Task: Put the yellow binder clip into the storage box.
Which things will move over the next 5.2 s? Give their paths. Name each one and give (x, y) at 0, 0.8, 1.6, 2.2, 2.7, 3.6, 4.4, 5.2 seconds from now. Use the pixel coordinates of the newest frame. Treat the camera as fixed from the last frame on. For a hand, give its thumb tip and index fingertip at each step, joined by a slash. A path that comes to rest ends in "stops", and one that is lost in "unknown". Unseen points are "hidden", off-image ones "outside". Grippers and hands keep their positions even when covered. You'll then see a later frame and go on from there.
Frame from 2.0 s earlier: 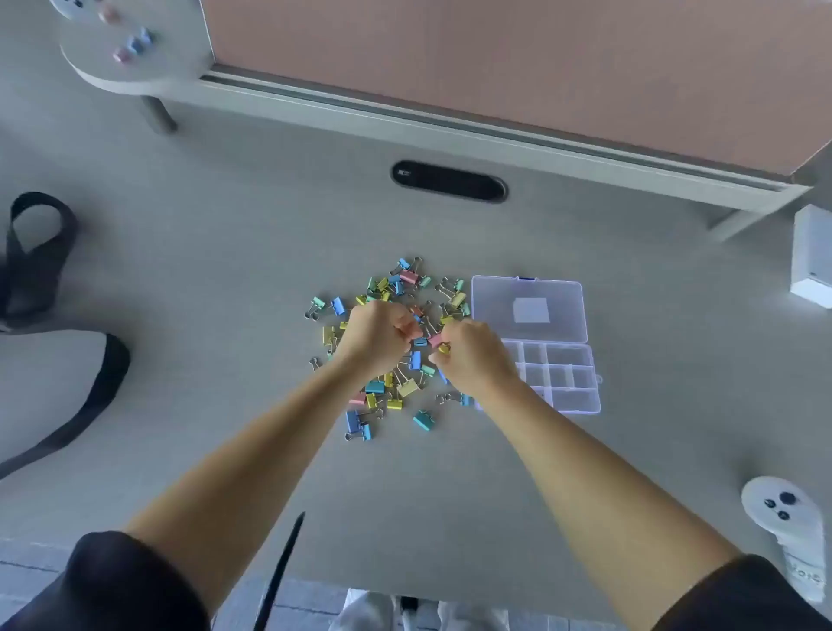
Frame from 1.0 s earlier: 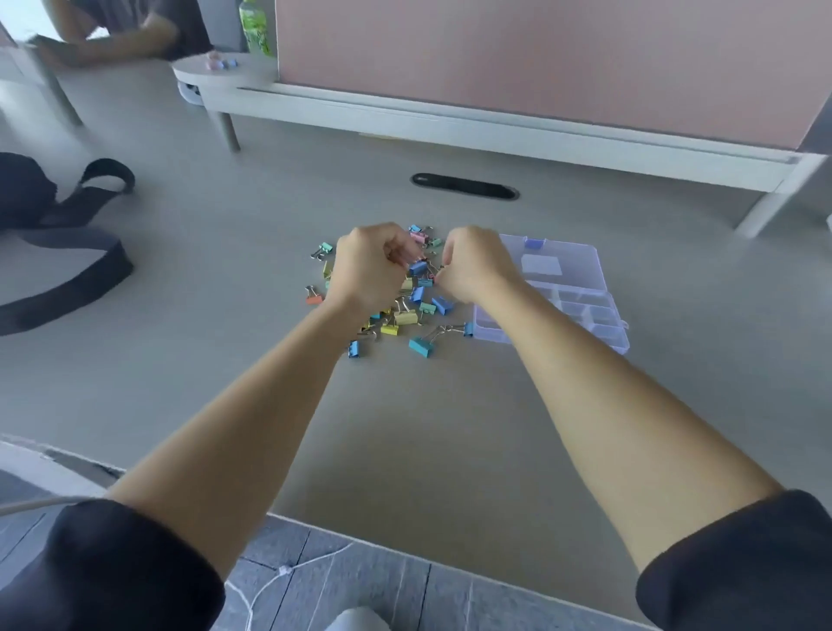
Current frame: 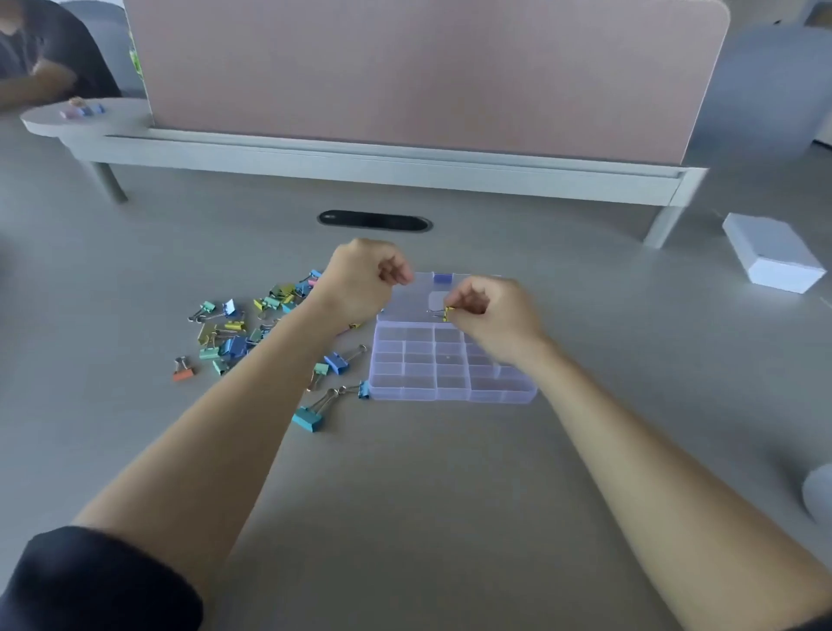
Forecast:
left hand: (372, 283)/(409, 279) (439, 307)/(444, 316) (444, 308)/(445, 311) (449, 327)/(451, 320) (439, 321)/(442, 313) (440, 322)/(442, 307) (329, 303)/(319, 300) (407, 297)/(409, 297)
right hand: (452, 312)/(448, 308) (462, 319)/(456, 318) (464, 314)/(463, 311) (461, 319)/(462, 319) (455, 322)/(454, 324) (454, 320)/(452, 340) (457, 322)/(455, 333) (462, 317)/(451, 327)

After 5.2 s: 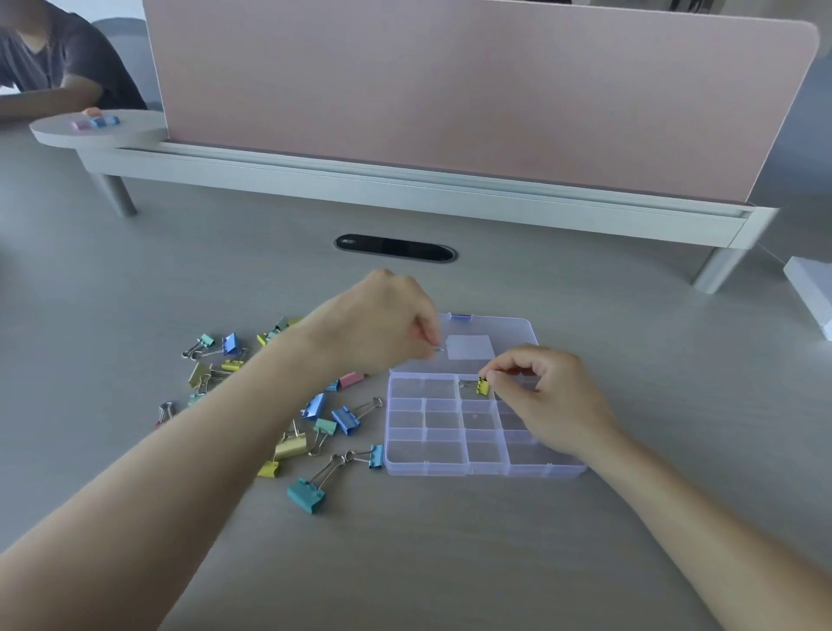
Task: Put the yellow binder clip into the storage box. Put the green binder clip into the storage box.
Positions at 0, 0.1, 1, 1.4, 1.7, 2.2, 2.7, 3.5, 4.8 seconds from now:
clear plastic storage box: (476, 394) (476, 394) (476, 394) (476, 394) (476, 394) (476, 394) (476, 394) (476, 394) (462, 413)
yellow binder clip: (482, 386) (483, 387) (484, 395) (487, 395) (486, 395) (483, 402) (485, 414) (490, 436) (490, 436)
orange binder clip: hidden hidden hidden hidden (473, 383) hidden hidden (465, 433) (465, 433)
left hand: (433, 346)/(435, 346) (466, 367)/(466, 367) (479, 379)/(483, 378) (475, 382)/(486, 390) (481, 375)/(479, 375) (475, 391)/(465, 394) (477, 429)/(481, 426) (382, 401)/(393, 391) (339, 386)/(346, 380)
right hand: (496, 371)/(483, 383) (495, 370)/(482, 380) (497, 375)/(489, 387) (516, 363)/(489, 371) (503, 391)/(474, 378) (493, 409)/(483, 402) (484, 500)/(481, 413) (470, 553)/(476, 419) (469, 547)/(494, 414)

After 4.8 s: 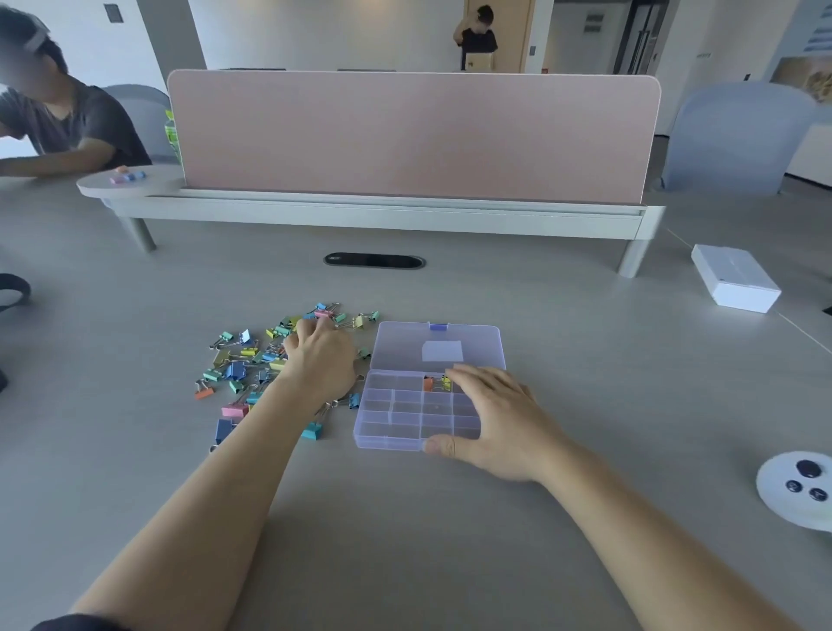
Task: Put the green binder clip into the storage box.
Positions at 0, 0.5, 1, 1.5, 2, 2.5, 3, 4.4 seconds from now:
green binder clip: hidden hidden hidden (421, 367) (446, 387) (448, 387) (447, 390) hidden
left hand: (332, 359)/(338, 357) (327, 366)/(330, 356) (332, 363)/(336, 353) (402, 365)/(414, 348) (422, 380)/(447, 382) (421, 368)/(442, 374) (428, 367)/(445, 368) (256, 359)/(284, 341)
right hand: (424, 441)/(445, 363) (427, 440)/(444, 363) (424, 439)/(445, 362) (426, 439)/(445, 362) (425, 437)/(443, 365) (426, 437)/(437, 367) (427, 438)/(440, 378) (391, 435)/(410, 383)

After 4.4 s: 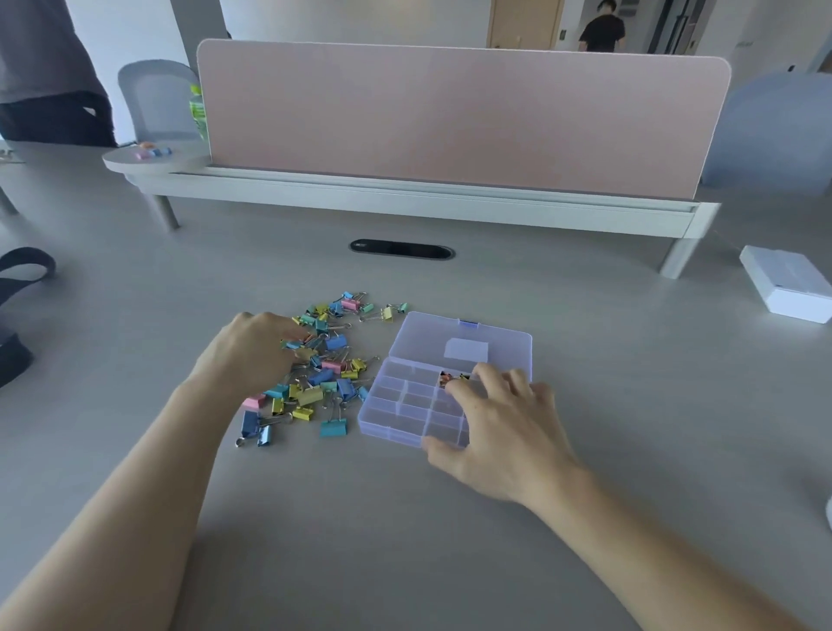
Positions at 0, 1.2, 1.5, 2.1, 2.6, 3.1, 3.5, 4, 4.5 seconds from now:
clear plastic storage box: (450, 384) (446, 406) stops
blue binder clip: hidden hidden (414, 368) (443, 403) (441, 406) hidden hidden hidden hidden
left hand: (282, 348)/(311, 330) (292, 331)/(310, 320) (410, 375)/(418, 369) (434, 389)/(448, 390) (434, 393)/(446, 399) (421, 411)/(438, 420) (433, 389)/(441, 388) (450, 395)/(449, 400) (431, 391)/(458, 398)
right hand: (428, 438)/(444, 382) (445, 453)/(439, 402) (445, 453)/(437, 402) (446, 452)/(436, 401) (445, 429)/(439, 403) (457, 412)/(447, 400) (460, 413)/(456, 404) (463, 406)/(452, 409) (463, 408)/(458, 403)

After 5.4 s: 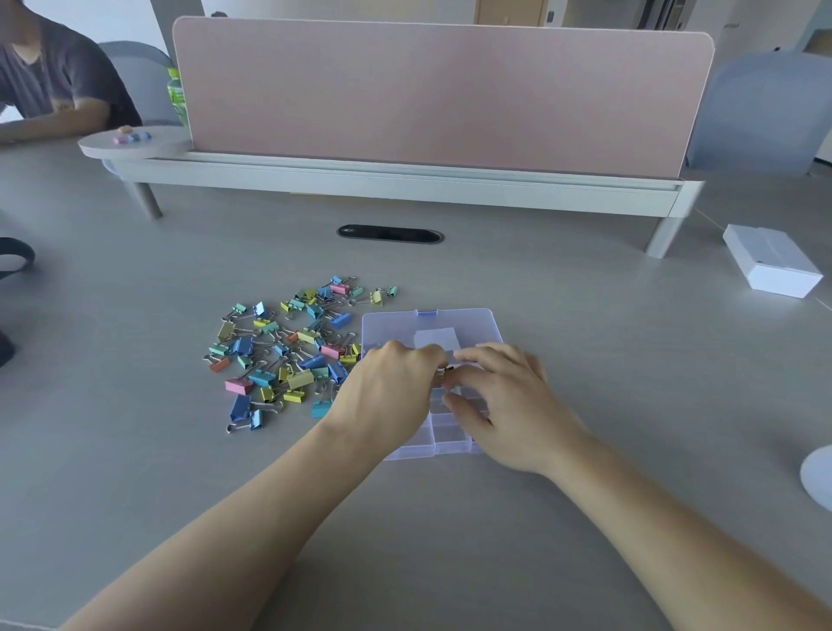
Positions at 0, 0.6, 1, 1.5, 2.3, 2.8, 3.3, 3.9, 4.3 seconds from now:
blue binder clip: hidden (448, 384) (442, 387) (446, 382) (436, 383) stops
left hand: (416, 370)/(435, 366) (419, 373)/(447, 358) (429, 369)/(449, 356) (432, 366)/(448, 356) (429, 365)/(434, 352) (300, 338)/(313, 339) (286, 381)/(297, 369) (286, 377)/(300, 356) (289, 353)/(306, 331)
right hand: (451, 392)/(436, 385) (451, 395)/(442, 378) (450, 394)/(440, 382) (459, 386)/(455, 377) (447, 395)/(451, 395) (442, 402)/(440, 393) stops

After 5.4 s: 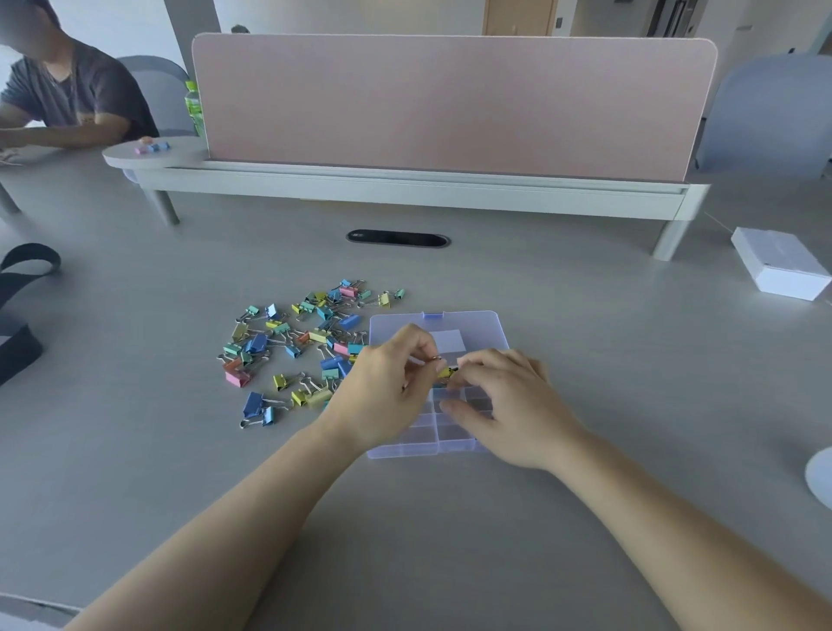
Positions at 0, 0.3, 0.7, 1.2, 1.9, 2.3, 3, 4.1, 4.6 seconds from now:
clear plastic storage box: (442, 384) (446, 383) (449, 383) (449, 383) (449, 383) (449, 383) (449, 383) (466, 386) (470, 385)
yellow binder clip: (445, 373) (448, 378) (452, 380) (457, 383) (459, 385) (460, 386) (464, 388) hidden (478, 383)
left hand: (438, 361)/(432, 360) (437, 365)/(434, 361) (438, 365)/(436, 361) (442, 374)/(442, 370) (433, 380)/(443, 384) (431, 387)/(448, 386) (427, 387)/(443, 380) (387, 339)/(393, 322) (310, 308)/(332, 293)
right hand: (444, 399)/(446, 389) (445, 396)/(450, 385) (451, 373)/(445, 364) (469, 376)/(456, 379) (466, 373)/(448, 382) (468, 374)/(459, 373) (481, 382)/(467, 390) (500, 380)/(483, 393) (492, 377)/(471, 375)

